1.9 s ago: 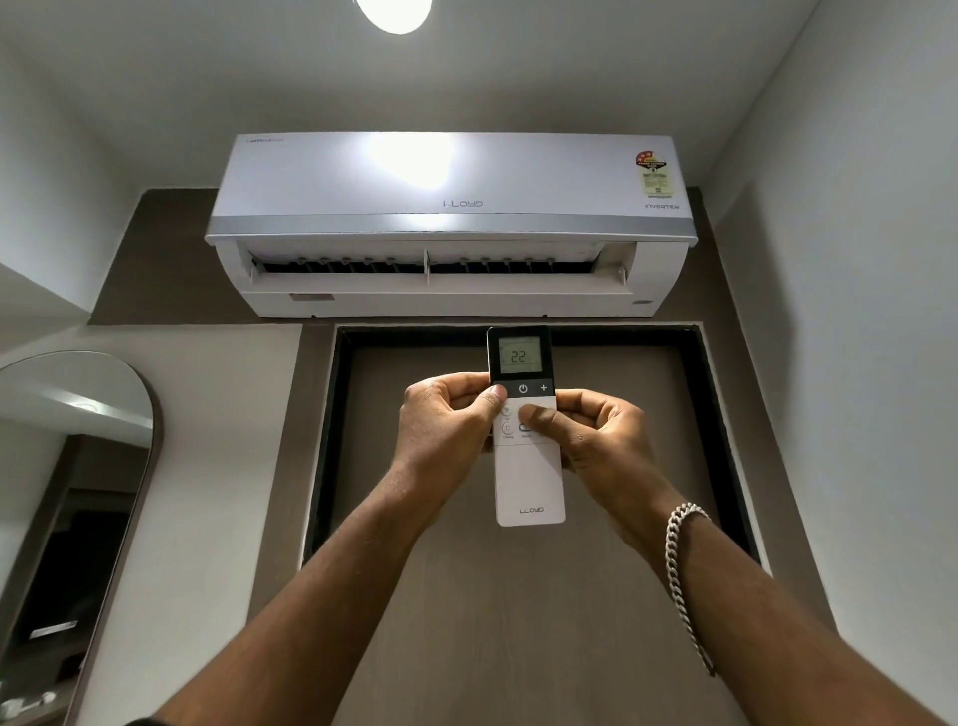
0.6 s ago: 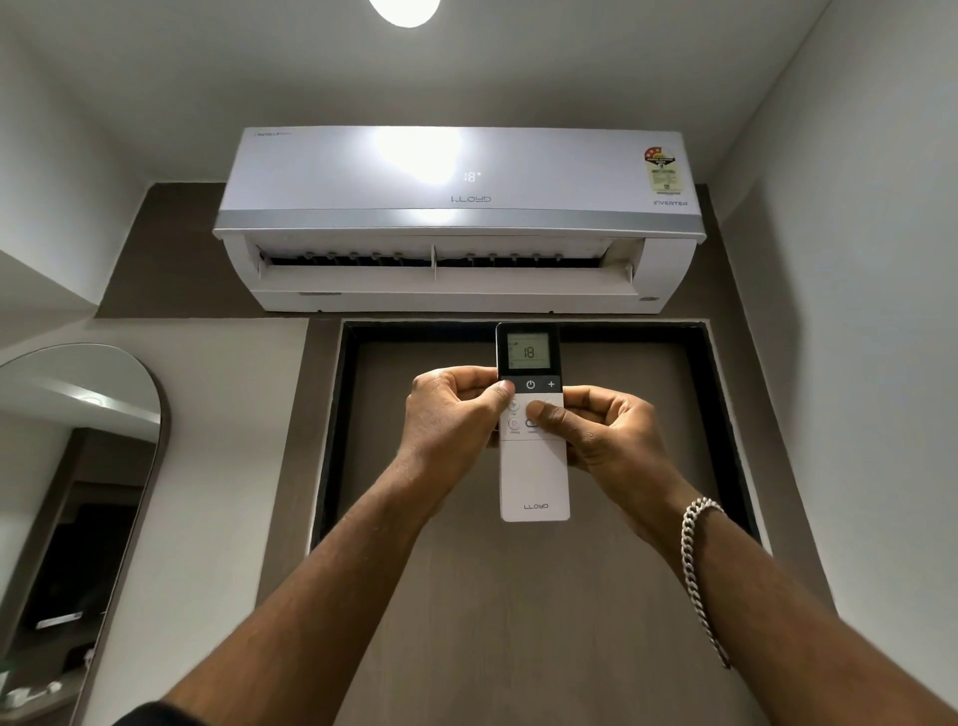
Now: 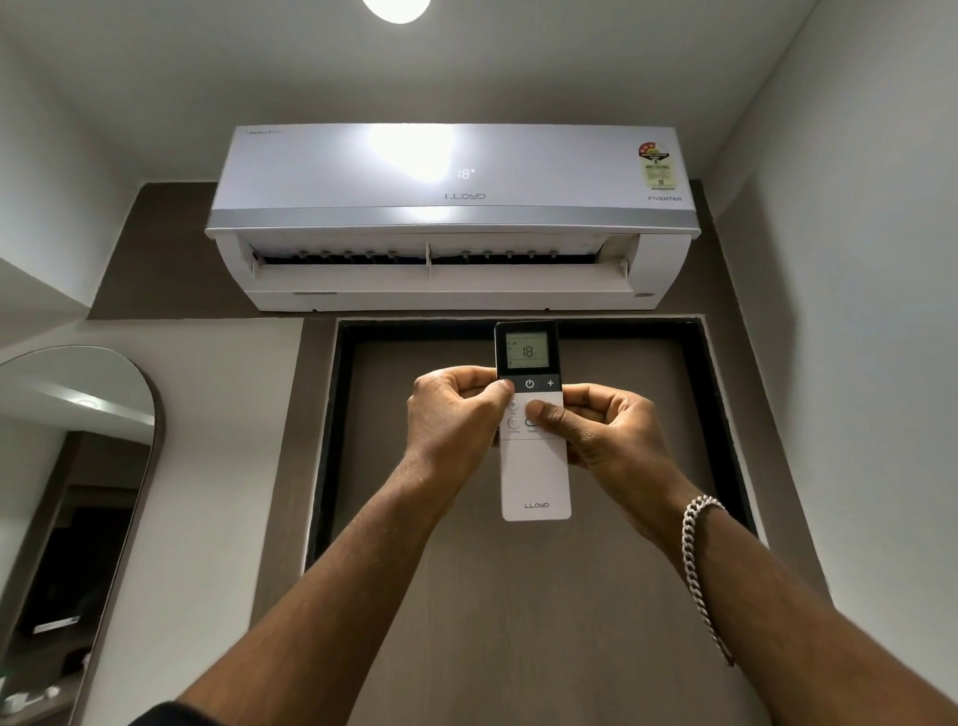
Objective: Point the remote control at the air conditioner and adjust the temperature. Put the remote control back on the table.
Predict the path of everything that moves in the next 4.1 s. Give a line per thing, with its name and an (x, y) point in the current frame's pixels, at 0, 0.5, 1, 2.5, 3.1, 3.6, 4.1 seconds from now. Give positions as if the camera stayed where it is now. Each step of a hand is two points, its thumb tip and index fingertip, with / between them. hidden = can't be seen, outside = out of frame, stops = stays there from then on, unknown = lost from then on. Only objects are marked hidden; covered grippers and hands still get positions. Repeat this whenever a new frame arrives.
white air conditioner remote with black display: (531, 421) (541, 424) (542, 419) (570, 492) outside hidden hidden
left hand: (508, 376)/(504, 375) (516, 378)/(518, 384) (516, 374)/(517, 376) (549, 446)/(547, 445) outside unknown
right hand: (543, 411)/(542, 397) (547, 414)/(548, 401) (548, 409)/(550, 397) (582, 487)/(580, 475) outside unknown

